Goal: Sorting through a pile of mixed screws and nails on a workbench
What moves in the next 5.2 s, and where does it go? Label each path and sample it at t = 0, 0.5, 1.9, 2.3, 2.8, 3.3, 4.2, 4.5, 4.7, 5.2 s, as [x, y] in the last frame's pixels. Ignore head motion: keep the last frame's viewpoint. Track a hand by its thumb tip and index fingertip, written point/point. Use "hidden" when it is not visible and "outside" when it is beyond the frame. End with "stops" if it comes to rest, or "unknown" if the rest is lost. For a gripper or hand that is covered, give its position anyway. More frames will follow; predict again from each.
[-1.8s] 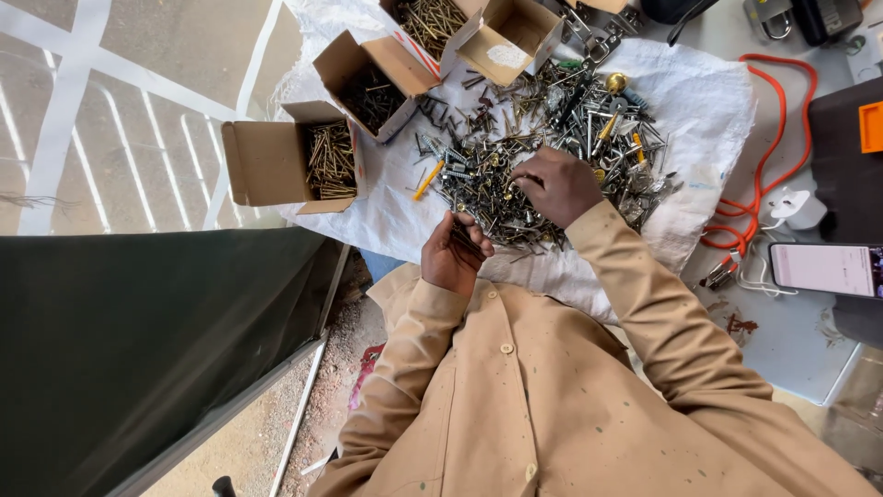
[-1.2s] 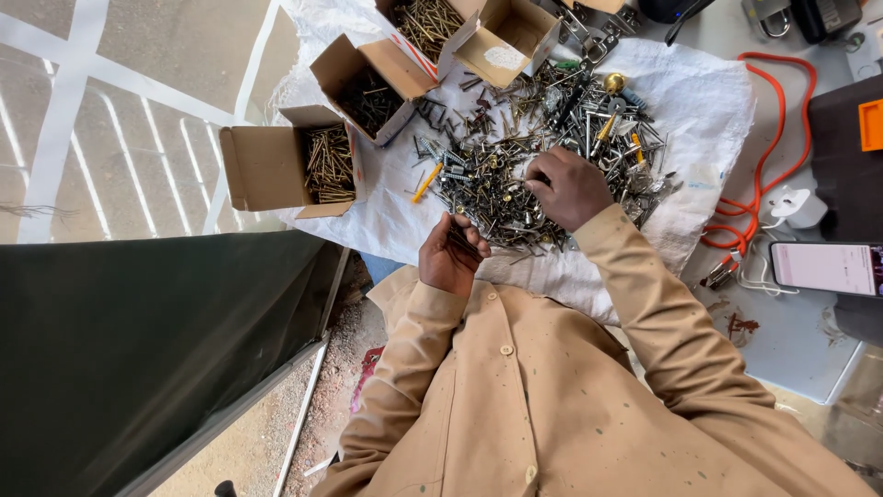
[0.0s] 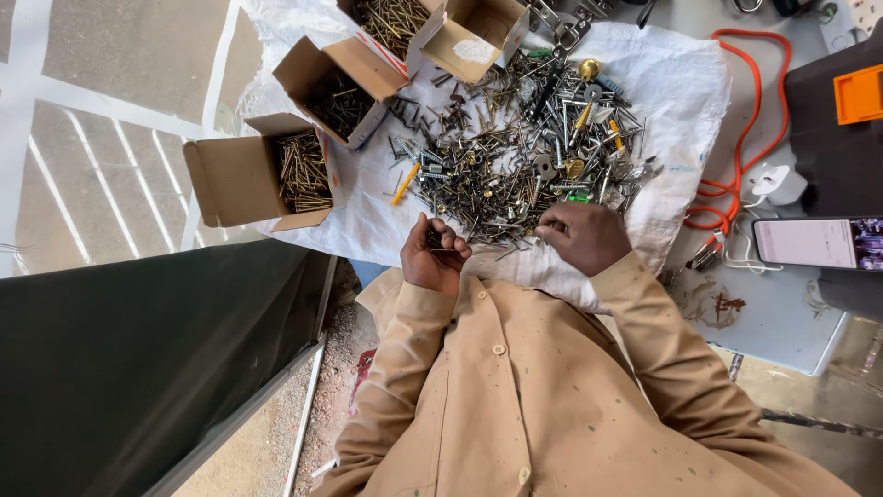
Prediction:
bunch of dark brass screws: [437, 243] [437, 242] [449, 242] [440, 241] [461, 238] [462, 221] [474, 230] [454, 233] [448, 238] [439, 235]
left hand: [421, 215]/[443, 227] [422, 214]/[444, 226] [446, 214]/[460, 227] [436, 213]/[450, 226] [463, 206]/[473, 217] [483, 205]/[486, 207] [465, 206]/[488, 209] [442, 201]/[456, 216] [438, 204]/[449, 221] [425, 202]/[446, 225]
right hand: [539, 230]/[540, 223] [539, 200]/[538, 195] [476, 119]/[492, 130] [481, 128]/[493, 142] [505, 166]/[505, 171] [496, 195]/[498, 194] [489, 220]/[486, 215] [478, 208]/[478, 198] [497, 130]/[495, 126] [496, 120]/[501, 117]

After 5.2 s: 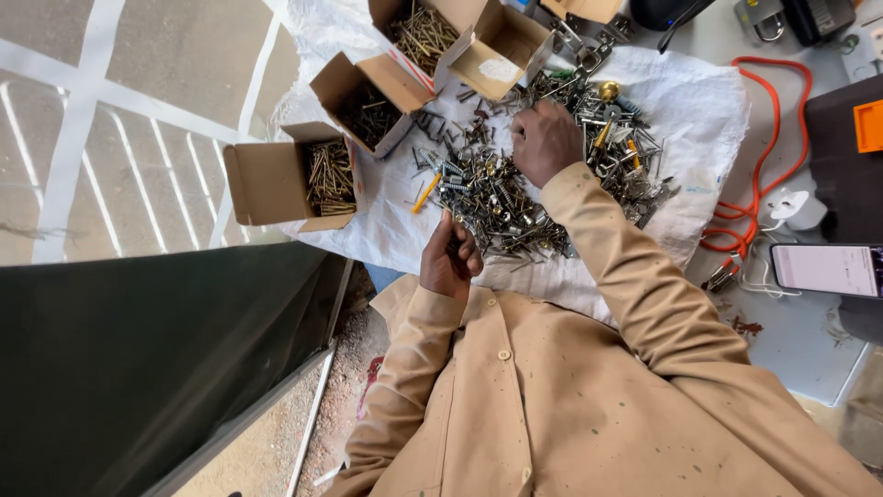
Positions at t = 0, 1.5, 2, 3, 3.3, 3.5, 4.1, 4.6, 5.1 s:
left hand: [445, 212]/[464, 235] [459, 216]/[467, 213] [405, 144]/[415, 153] outside [467, 122]/[474, 128] [494, 177]/[500, 182] [525, 205]/[528, 199] [566, 201]/[572, 191] [552, 225]/[548, 213]
right hand: [517, 137]/[522, 134] [463, 236]/[468, 227] [496, 234]/[501, 229] [569, 208]/[569, 211] [600, 159]/[608, 150] [550, 183]/[574, 148] [549, 215]/[546, 212] [530, 220]/[541, 207] [609, 192]/[603, 188]

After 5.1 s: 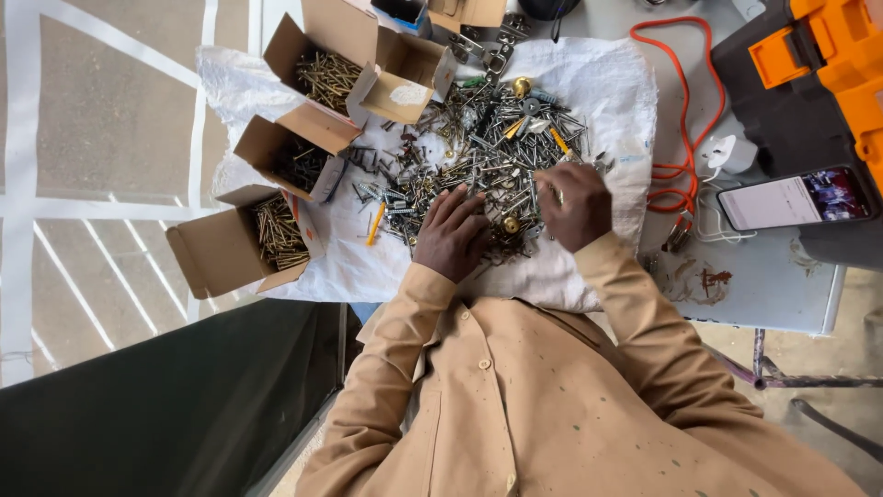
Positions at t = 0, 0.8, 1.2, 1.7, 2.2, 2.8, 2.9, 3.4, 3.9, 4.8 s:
small bunch of brass screws: hidden hidden hidden [484, 221] [445, 226] [443, 231] [440, 231] [441, 234] [437, 235] [457, 235]
left hand: [495, 229]/[488, 218] [482, 221]/[477, 217] [474, 223]/[472, 219] [483, 226]/[482, 217] [445, 231]/[448, 215] [447, 237]/[447, 225] [445, 238]/[443, 225] [442, 239]/[440, 228] [442, 238]/[436, 233] [461, 241]/[456, 230]
right hand: [543, 183]/[536, 180] [522, 201]/[528, 185] [507, 199]/[503, 193] [487, 233]/[488, 206] [517, 190]/[514, 186] [494, 200]/[498, 198] [495, 203]/[499, 199] [493, 202]/[490, 202] [492, 209]/[501, 199] [471, 241]/[460, 217]

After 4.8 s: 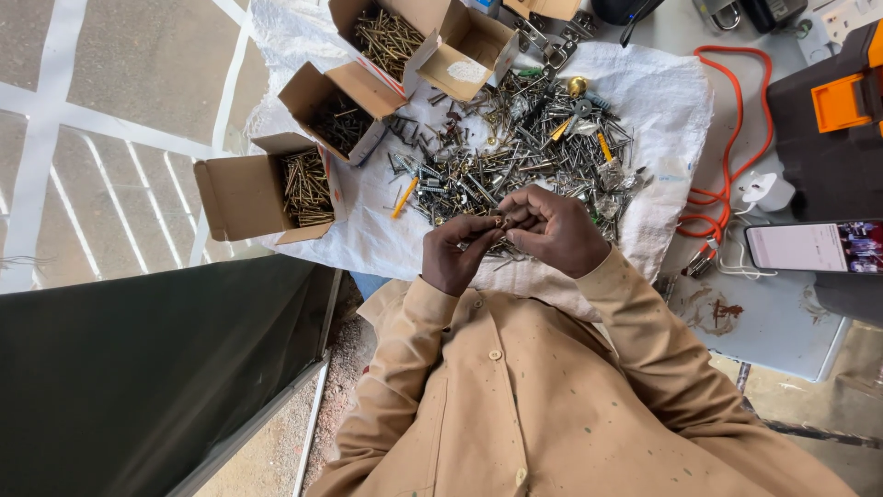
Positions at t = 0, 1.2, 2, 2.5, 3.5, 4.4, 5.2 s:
small bunch of brass screws: [497, 221] [487, 222] [482, 219] [479, 222] [459, 223] [476, 226] [466, 224]
left hand: [500, 228]/[497, 216] [499, 229]/[490, 220] [485, 229]/[478, 217] [483, 228]/[477, 218] [453, 219]/[456, 216] [490, 230]/[486, 215] [471, 225]/[472, 214]
right hand: [509, 230]/[502, 204] [519, 209]/[524, 197] [480, 233]/[479, 228] [478, 238]/[479, 234] [485, 207]/[495, 198] [493, 229]/[491, 224] [472, 237]/[471, 241]

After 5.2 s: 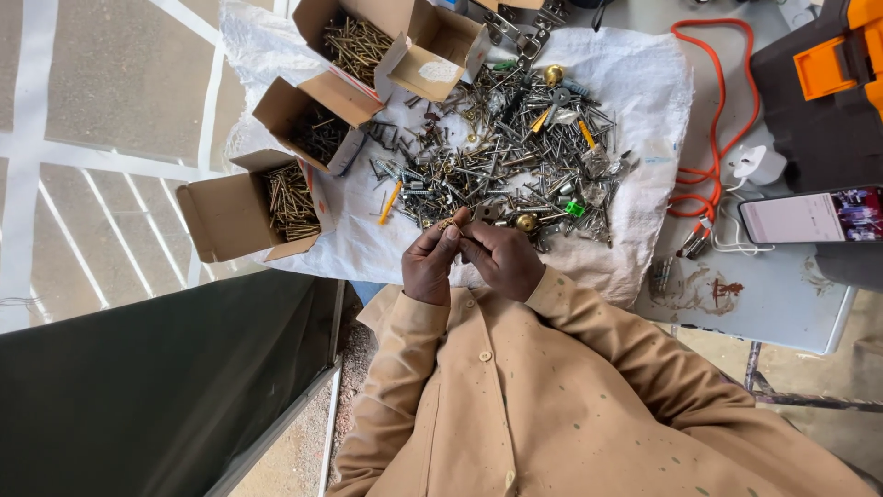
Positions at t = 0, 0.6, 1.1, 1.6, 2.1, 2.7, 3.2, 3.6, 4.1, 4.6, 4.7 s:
small bunch of brass screws: [451, 225] [428, 225] [436, 229] [453, 223] [454, 224] [441, 224] [445, 228] hidden hidden hidden hidden
few brass screws: hidden hidden hidden hidden hidden hidden hidden [413, 230] [421, 236] [450, 235] [447, 237]
left hand: [456, 226]/[457, 214] [423, 223]/[430, 213] [430, 224]/[437, 212] [460, 225]/[462, 213] [465, 226]/[464, 211] [446, 228]/[452, 215] [438, 234]/[449, 221] [413, 225]/[420, 222] [421, 233]/[427, 234] [449, 232]/[453, 232] [444, 233]/[448, 233]
right hand: [458, 239]/[457, 242] [514, 181]/[516, 175] [519, 187]/[525, 181] [479, 230]/[475, 226] [467, 231]/[466, 210] [449, 234]/[442, 238] [456, 237]/[443, 244] [386, 99]/[400, 102] [440, 67]/[443, 71] [480, 113]/[480, 107] [469, 123]/[463, 104]

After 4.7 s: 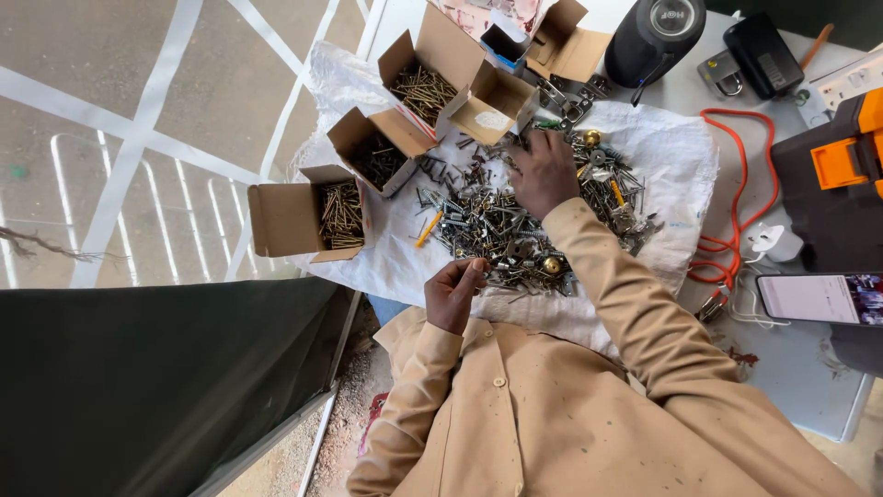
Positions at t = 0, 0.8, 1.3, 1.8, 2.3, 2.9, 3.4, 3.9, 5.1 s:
few brass screws: [481, 264] [488, 255] [488, 256] [501, 252] [491, 255] [502, 252] [491, 257] [474, 262] [474, 261]
left hand: [480, 259]/[482, 261] [492, 252]/[491, 253] [491, 254]/[492, 255] [505, 253]/[500, 243] [500, 257]/[490, 253] [502, 252]/[497, 243] [495, 259]/[485, 244] [478, 266]/[468, 253] [481, 264]/[468, 249]
right hand: [513, 167]/[511, 149] [527, 206]/[521, 204] [532, 226]/[535, 220] [507, 254]/[507, 248] [527, 211]/[534, 211] [519, 244]/[515, 240] [486, 245]/[489, 234] [498, 151]/[524, 152] [514, 167]/[515, 162]

